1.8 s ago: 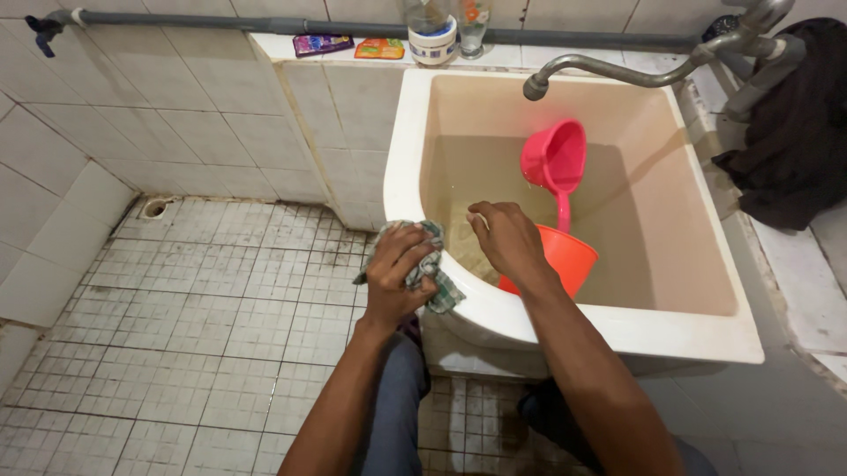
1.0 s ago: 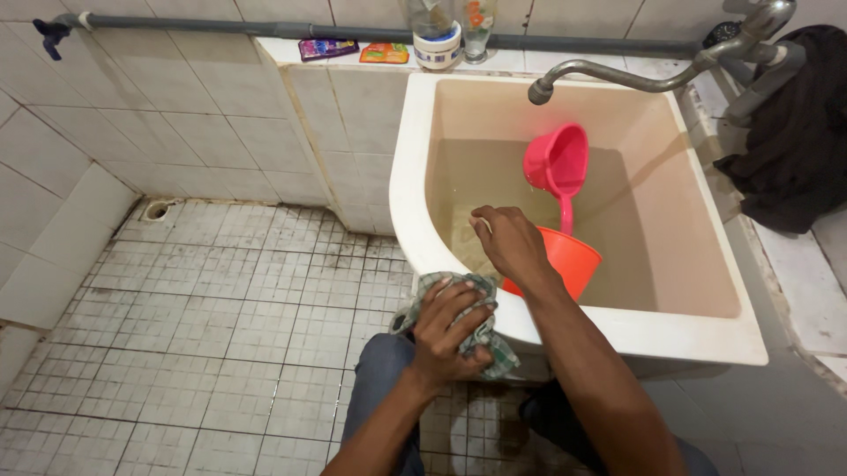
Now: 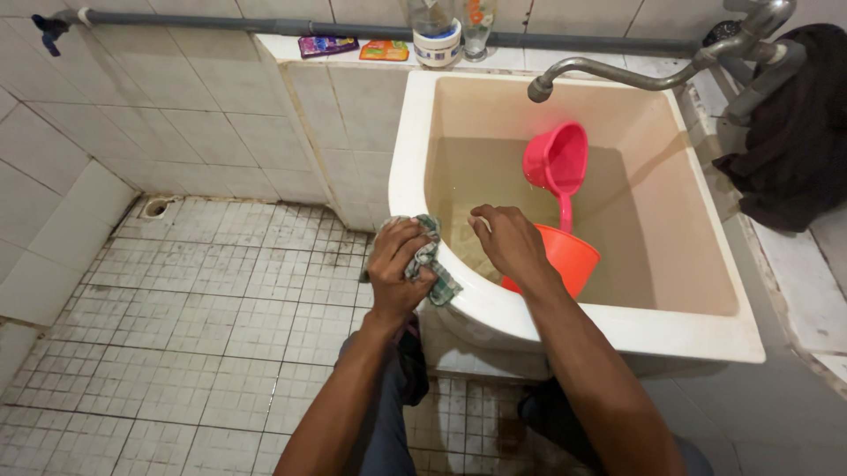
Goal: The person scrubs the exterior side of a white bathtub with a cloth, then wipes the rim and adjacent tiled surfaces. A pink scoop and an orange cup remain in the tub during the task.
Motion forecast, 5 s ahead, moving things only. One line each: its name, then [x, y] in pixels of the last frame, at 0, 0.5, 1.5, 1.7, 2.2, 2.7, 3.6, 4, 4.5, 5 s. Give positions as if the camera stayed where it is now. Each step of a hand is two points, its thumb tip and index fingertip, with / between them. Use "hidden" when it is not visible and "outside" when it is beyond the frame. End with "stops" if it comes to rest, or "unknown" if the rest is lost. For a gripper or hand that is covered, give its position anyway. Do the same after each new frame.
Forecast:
green and white checkered cloth: [410, 259] [442, 300] [409, 226] [412, 230] [426, 261] [415, 226] [410, 203] [413, 222] [411, 182] [410, 163]
left hand: [423, 260]/[426, 239] [478, 317]/[470, 283] [423, 225]/[422, 196] [431, 230]/[425, 198] [443, 262]/[433, 225] [439, 218]/[427, 184] [433, 197]/[423, 163] [436, 217]/[424, 181] [436, 175]/[427, 144] [438, 158]/[431, 129]
right hand: [473, 220]/[476, 215] [472, 220]/[475, 216] [469, 222]/[474, 215] [469, 222]/[475, 215] [468, 222]/[475, 215] [469, 223]/[476, 217] [470, 222]/[474, 214] [470, 222]/[474, 214] [476, 218]/[481, 193] [474, 219]/[480, 191]

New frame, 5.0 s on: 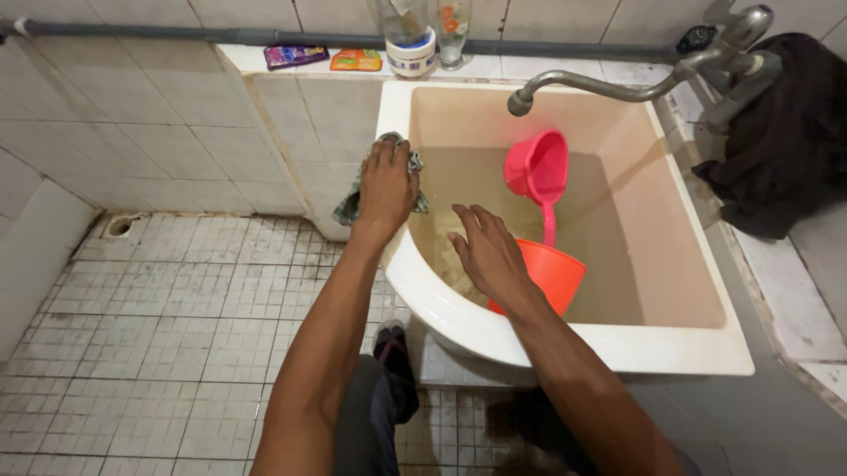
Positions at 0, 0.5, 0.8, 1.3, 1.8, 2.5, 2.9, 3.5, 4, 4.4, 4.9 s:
green and white checkered cloth: [385, 178] [386, 214] [387, 215] [388, 179] [391, 149] [384, 165] [384, 169] [389, 146] [394, 124] [394, 118] [393, 130]
left hand: [413, 173]/[405, 143] [412, 208]/[399, 175] [413, 210]/[401, 177] [416, 173]/[406, 142] [417, 142]/[410, 115] [412, 157]/[405, 129] [413, 162]/[402, 134] [417, 138]/[409, 113] [419, 116]/[413, 93] [420, 109]/[413, 86] [417, 120]/[412, 98]
right hand: [452, 236]/[458, 207] [441, 208]/[444, 181] [440, 199]/[443, 171] [440, 203]/[440, 173] [442, 196]/[443, 167] [442, 202]/[444, 172] [443, 203]/[446, 176] [442, 200]/[444, 169] stops

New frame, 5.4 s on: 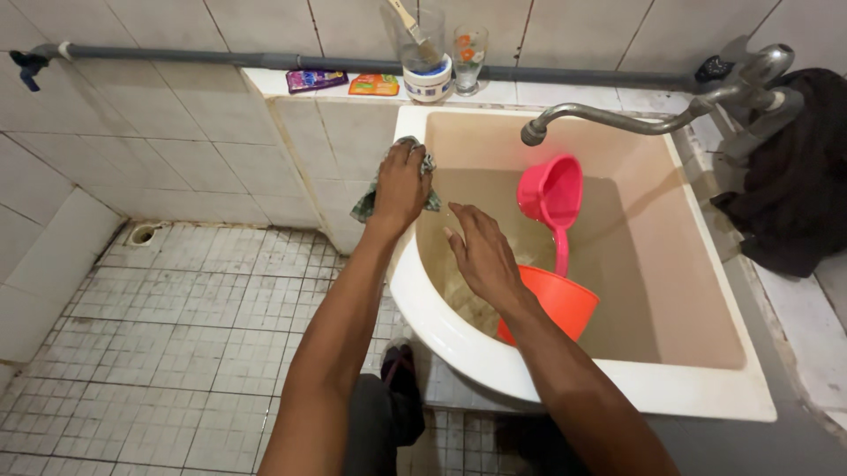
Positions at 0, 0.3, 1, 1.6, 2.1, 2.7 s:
green and white checkered cloth: [400, 180] [397, 194] [395, 213] stops
left hand: [427, 173]/[422, 148] [426, 187]/[421, 162] [425, 207]/[416, 178] [432, 209]/[417, 174] stops

